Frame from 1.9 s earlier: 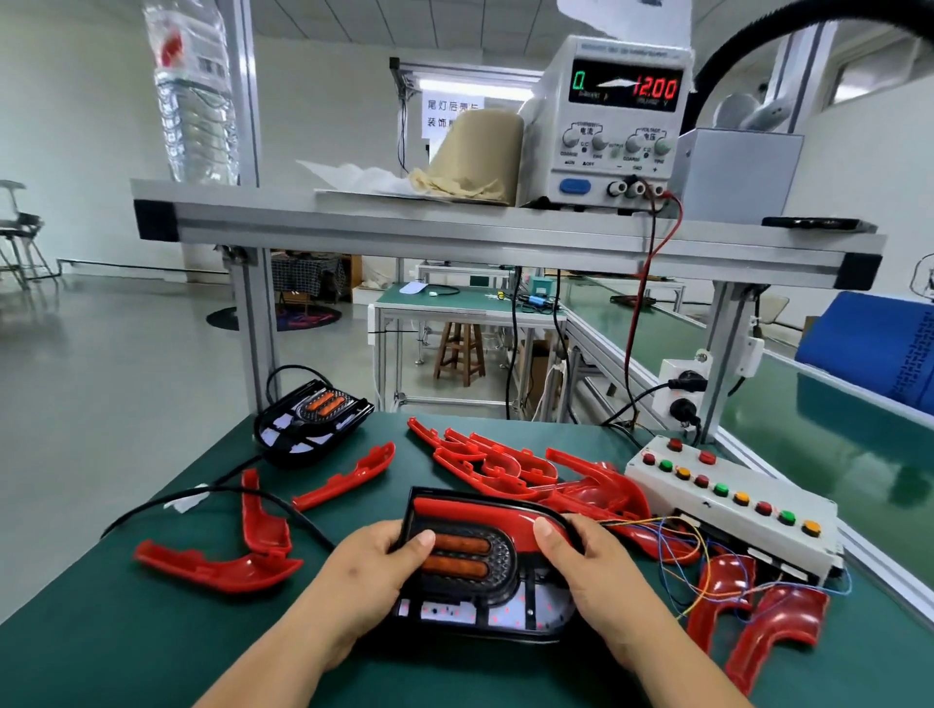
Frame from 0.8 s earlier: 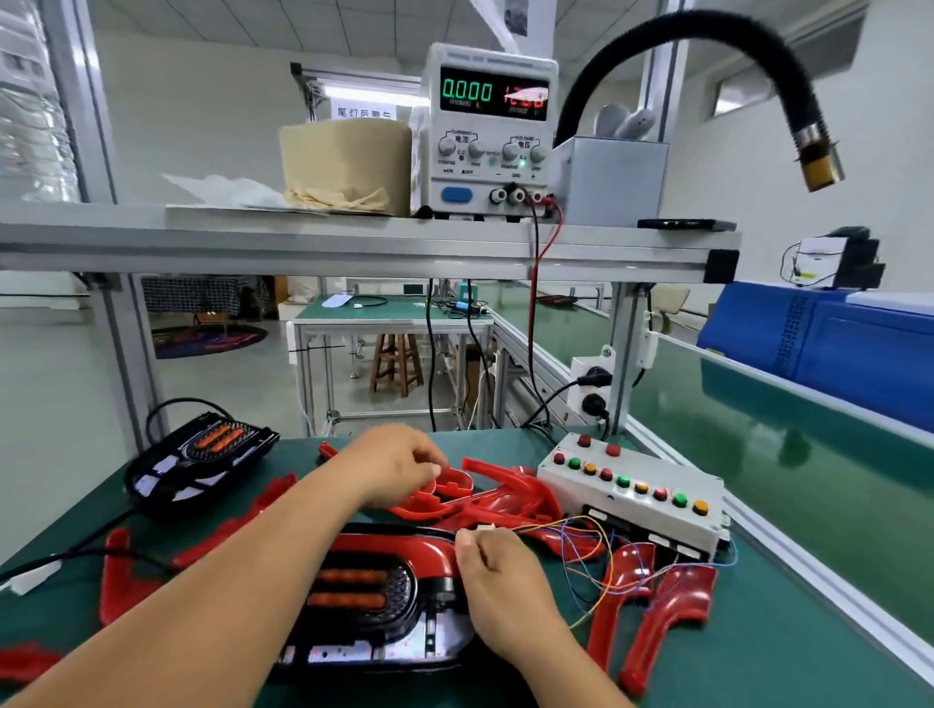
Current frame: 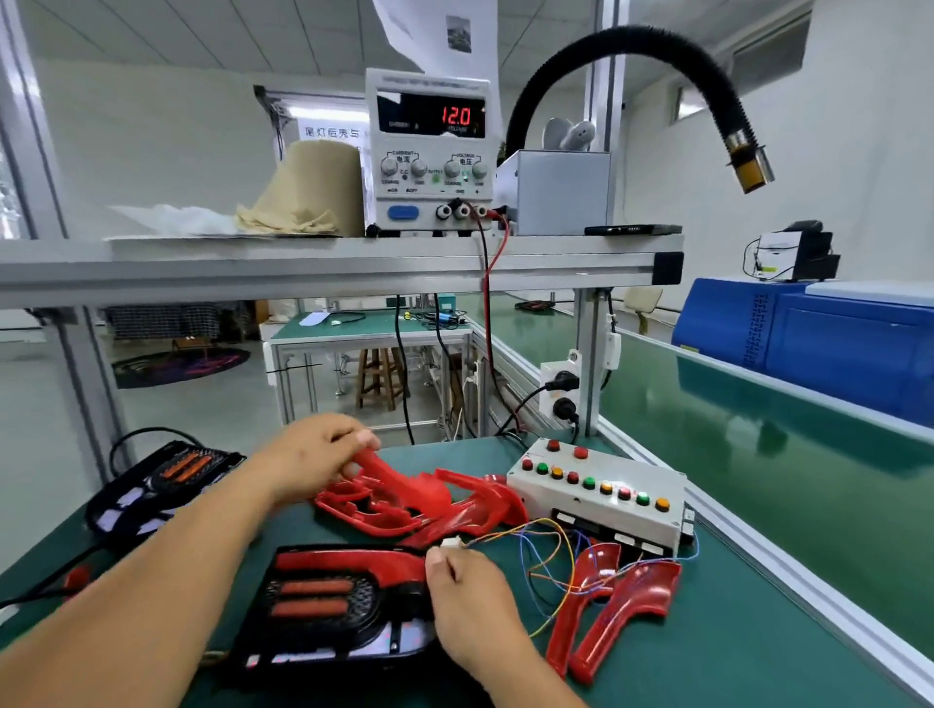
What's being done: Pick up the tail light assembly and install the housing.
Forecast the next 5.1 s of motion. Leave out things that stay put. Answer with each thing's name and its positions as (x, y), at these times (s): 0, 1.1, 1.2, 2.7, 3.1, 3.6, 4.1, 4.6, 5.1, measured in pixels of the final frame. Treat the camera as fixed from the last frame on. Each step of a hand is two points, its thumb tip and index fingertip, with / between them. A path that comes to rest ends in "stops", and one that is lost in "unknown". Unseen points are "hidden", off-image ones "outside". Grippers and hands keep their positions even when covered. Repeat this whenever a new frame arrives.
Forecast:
black tail light assembly with orange strips: (339, 610) (355, 608) (355, 607) (332, 550) (331, 546) (336, 553) (325, 547) (337, 554) (345, 560)
red curved housing piece: (409, 488) (366, 597) (366, 599) (337, 609) (336, 601) (341, 608) (332, 603) (337, 607) (347, 608)
left hand: (364, 431)/(377, 452) (291, 558)/(287, 592) (292, 573)/(284, 604) (281, 607)/(261, 497) (281, 595)/(266, 504) (271, 611)/(277, 509) (291, 607)/(267, 500) (259, 614)/(281, 524) (266, 622)/(293, 548)
right hand: (432, 539)/(432, 581) (407, 548)/(419, 564) (405, 550)/(423, 562) (382, 591)/(391, 514) (392, 569)/(398, 509) (393, 571)/(391, 521) (386, 567)/(382, 524) (404, 552)/(386, 539) (413, 538)/(394, 542)

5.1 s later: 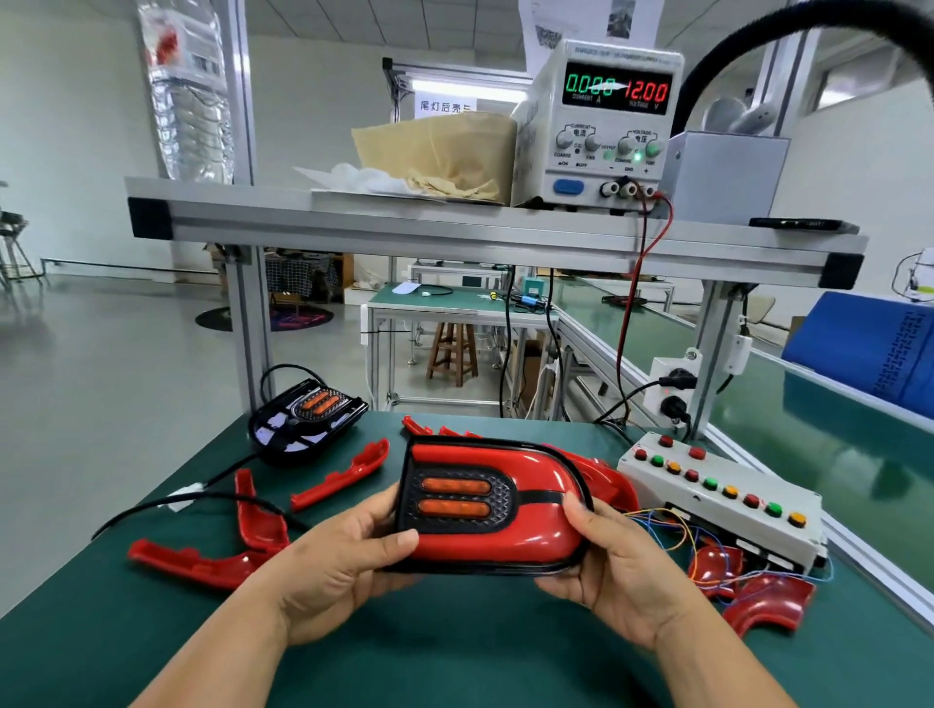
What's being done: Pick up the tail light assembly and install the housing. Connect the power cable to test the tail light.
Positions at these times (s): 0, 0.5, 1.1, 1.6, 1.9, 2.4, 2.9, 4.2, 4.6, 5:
black tail light assembly with orange strips: (489, 505) (485, 511) (484, 503) (483, 502) (473, 509) (472, 517) (480, 512) (463, 568) stops
red curved housing piece: (489, 547) (486, 550) (490, 550) (489, 552) (476, 553) (477, 562) (482, 554) (455, 585) (462, 575) (462, 575)
black cable with white plug: (201, 495) (201, 495) (201, 495) (201, 495) (201, 495) (201, 495) (201, 495) (201, 495) (201, 495) (199, 471)
left hand: (424, 543)/(440, 486) (443, 545)/(448, 481) (472, 555)/(446, 468) (474, 564)/(444, 467) (447, 552)/(435, 472) (442, 549)/(438, 482) (453, 547)/(441, 481) (395, 531)/(385, 564) (168, 455)/(177, 463) unknown
right hand: (557, 498)/(529, 499) (542, 514)/(524, 511) (523, 533)/(526, 497) (522, 540)/(523, 494) (534, 502)/(510, 506) (522, 541)/(514, 520) (523, 530)/(519, 512) (573, 471)/(578, 513) (577, 520)/(577, 518) (576, 527)/(578, 521)

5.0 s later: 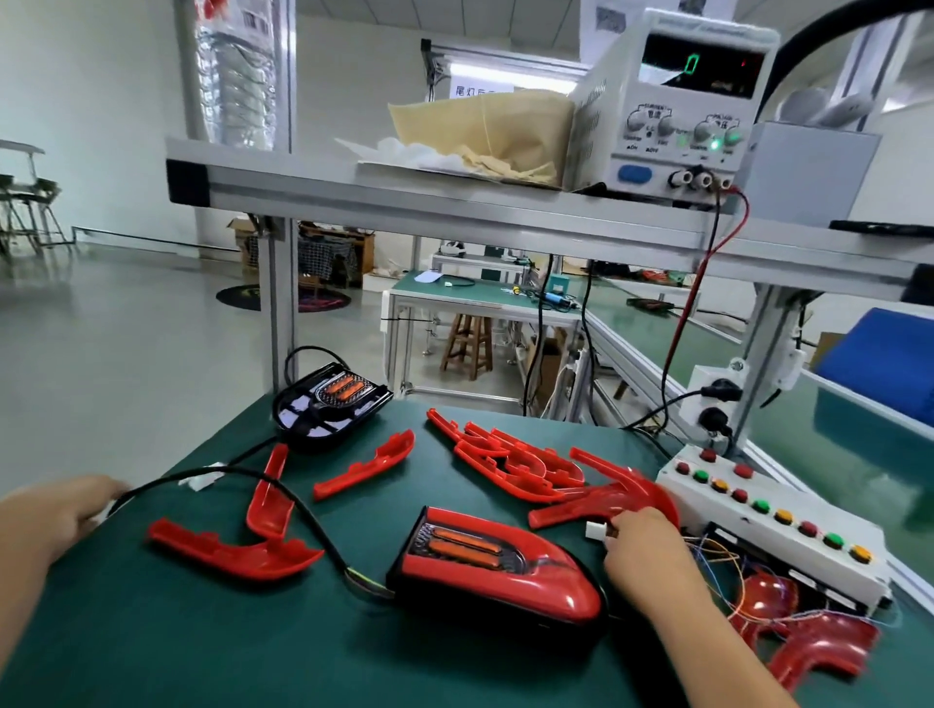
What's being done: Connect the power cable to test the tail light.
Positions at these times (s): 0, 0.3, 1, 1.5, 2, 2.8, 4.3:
black tail light assembly with orange strips: (496, 569) (496, 569) (496, 569) (496, 569) (496, 569) (496, 569) (507, 522)
red curved housing piece: (493, 584) (493, 584) (493, 584) (493, 584) (493, 584) (493, 584) (509, 562)
black cable with white plug: (225, 451) (221, 435) (371, 417) (422, 396) (421, 391) (429, 382) (486, 410)
white test connector with colored wires: (597, 531) (594, 532) (633, 452) (648, 441) (612, 454) (598, 483) (622, 525)
right hand: (611, 540)/(611, 533) (608, 530)/(601, 523) (629, 464)/(622, 470) (643, 454)/(639, 459) (618, 466)/(620, 467) (603, 488)/(611, 500) (635, 474)/(671, 453)

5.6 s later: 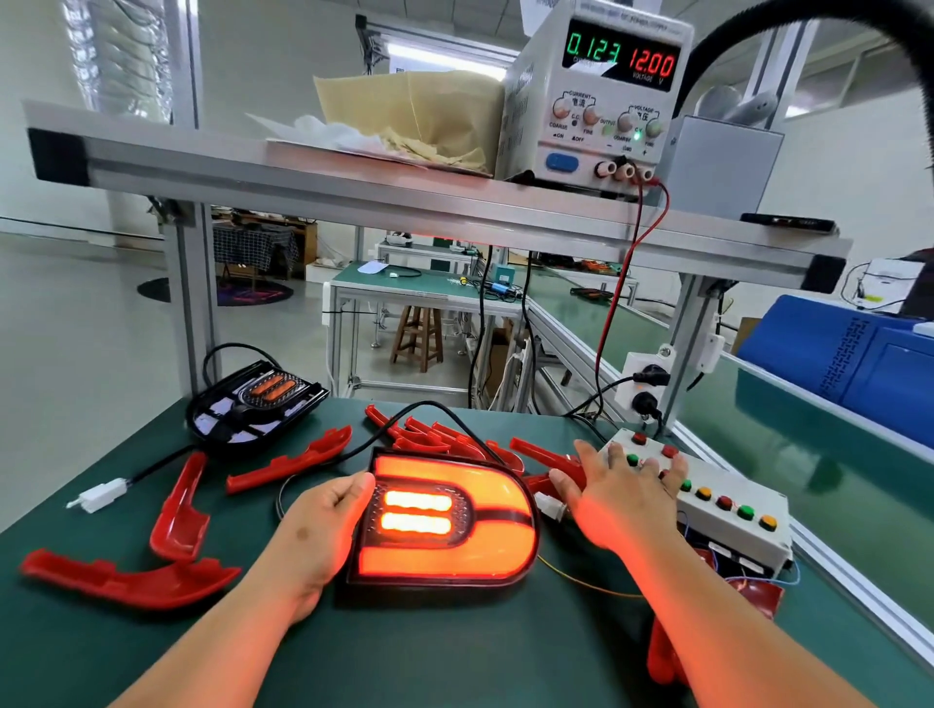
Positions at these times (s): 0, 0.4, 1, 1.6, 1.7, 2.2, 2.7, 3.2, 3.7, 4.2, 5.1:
right hand: (554, 465)/(578, 434) (559, 467)/(581, 439) (546, 480)/(569, 435) (623, 494)/(663, 445) (619, 501)/(652, 449) (623, 483)/(655, 440) (573, 473)/(606, 445) (574, 485)/(605, 460) (562, 481)/(592, 455) (567, 478)/(591, 454) (561, 505)/(565, 501)

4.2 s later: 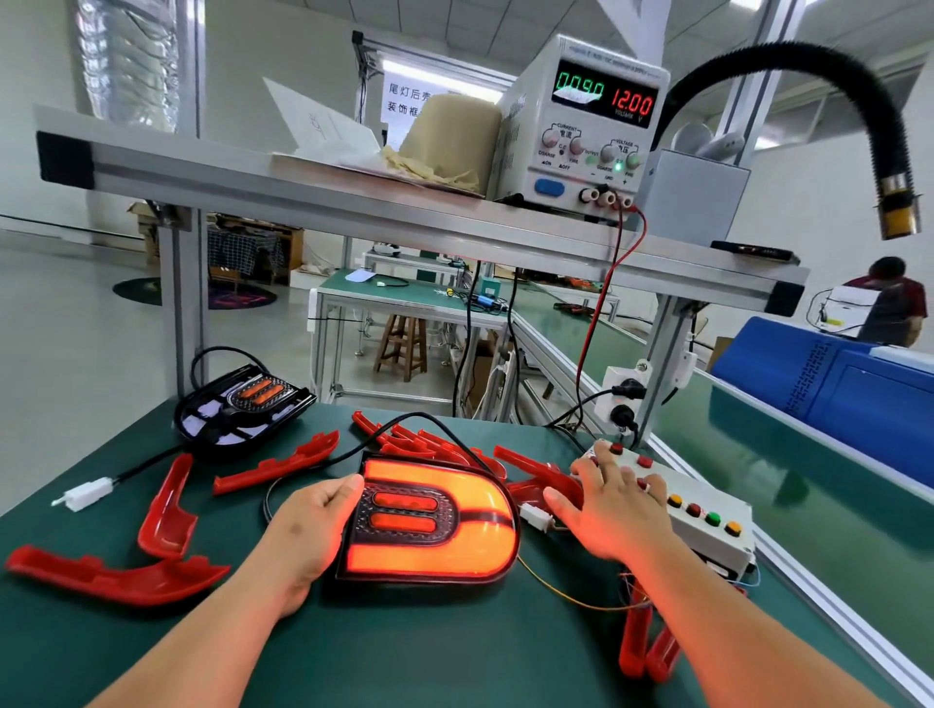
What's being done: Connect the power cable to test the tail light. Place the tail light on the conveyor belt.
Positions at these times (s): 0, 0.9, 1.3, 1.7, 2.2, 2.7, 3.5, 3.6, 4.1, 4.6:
black tail light assembly with orange strips: (428, 521) (429, 521) (426, 520) (429, 521) (427, 520) (416, 524) (399, 544) (399, 544) (408, 563) (438, 481)
red curved housing piece: (430, 559) (431, 558) (428, 560) (431, 559) (429, 560) (408, 568) (381, 576) (381, 577) (380, 603) (424, 502)
black cable with white plug: (409, 415) (410, 400) (410, 419) (414, 422) (422, 405) (547, 470) (521, 607) (521, 607) (442, 598) (357, 589)
left hand: (358, 480)/(389, 497) (359, 481)/(389, 494) (360, 477)/(391, 492) (359, 478)/(389, 491) (360, 477)/(392, 492) (348, 466)/(377, 474) (343, 472)/(361, 490) (344, 473)/(362, 487) (362, 482)/(376, 488) (312, 426)/(338, 413)
right hand: (548, 484)/(571, 463) (542, 510)/(545, 507) (528, 504)/(530, 505) (531, 496)/(541, 514) (548, 456)/(550, 460) (714, 411)/(688, 419) (432, 455)/(456, 496) (434, 450)/(458, 488) (402, 490)/(403, 510) (464, 428)/(431, 446)

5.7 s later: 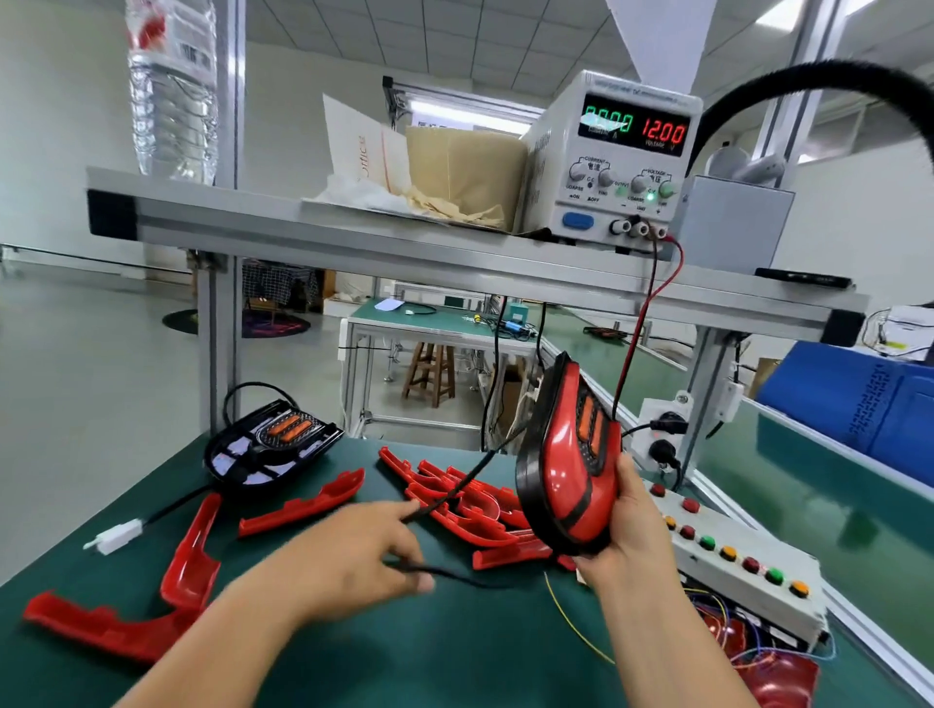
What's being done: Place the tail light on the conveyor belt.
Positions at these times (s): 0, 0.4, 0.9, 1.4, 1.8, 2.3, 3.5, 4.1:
black tail light assembly with orange strips: (572, 453) (466, 501) (480, 493) (829, 519) outside outside outside hidden
red curved housing piece: (559, 453) (440, 523) (452, 507) (780, 513) outside outside outside hidden
black cable with white plug: (438, 504) (361, 591) (398, 451) (684, 449) (779, 478) (887, 511) hidden hidden
left hand: (439, 579)/(433, 579) (388, 522)/(396, 527) (438, 465)/(429, 431) (765, 458)/(742, 464) outside outside/(910, 500) outside unknown
right hand: (610, 442)/(566, 436) (502, 450)/(470, 469) (526, 447)/(522, 462) outside outside outside unknown

